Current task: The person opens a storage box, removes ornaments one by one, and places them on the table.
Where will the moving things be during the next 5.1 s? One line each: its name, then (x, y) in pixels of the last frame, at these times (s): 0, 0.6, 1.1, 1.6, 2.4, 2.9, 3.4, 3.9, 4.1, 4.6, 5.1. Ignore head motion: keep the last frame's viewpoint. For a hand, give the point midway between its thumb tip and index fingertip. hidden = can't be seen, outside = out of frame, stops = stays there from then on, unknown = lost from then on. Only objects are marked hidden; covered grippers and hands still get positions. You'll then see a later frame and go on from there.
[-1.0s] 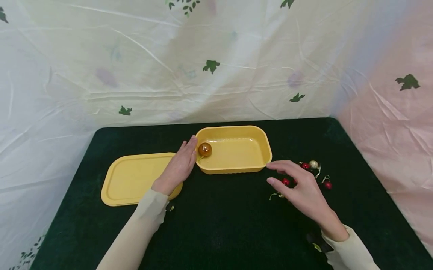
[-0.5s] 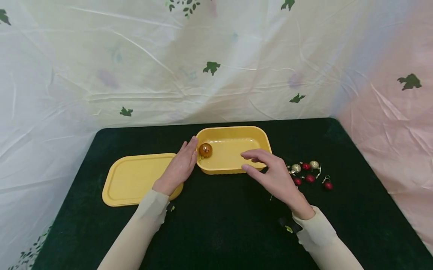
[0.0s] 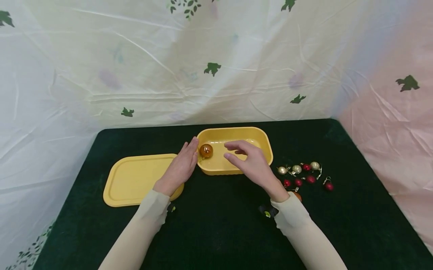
large shiny copper ball ornament: (206, 151) (206, 151) (206, 151) (206, 151) (207, 151) (214, 145) (223, 144) (236, 149) (242, 150) (259, 152) (275, 156)
right hand: (226, 151) (217, 144) (210, 144) (207, 146) (207, 149) (215, 145) (223, 144) (237, 148) (244, 150) (261, 151) (278, 155)

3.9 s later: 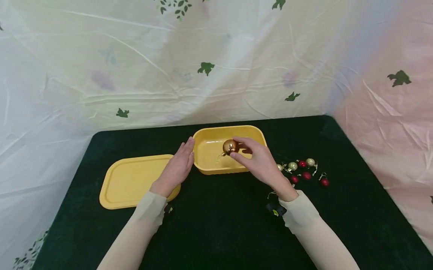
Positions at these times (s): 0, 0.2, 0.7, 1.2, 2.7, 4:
large shiny copper ball ornament: (230, 148) (236, 149) (252, 151) (268, 154) (309, 169) (311, 184)
right hand: (232, 147) (238, 148) (255, 150) (272, 153) (312, 167) (313, 182)

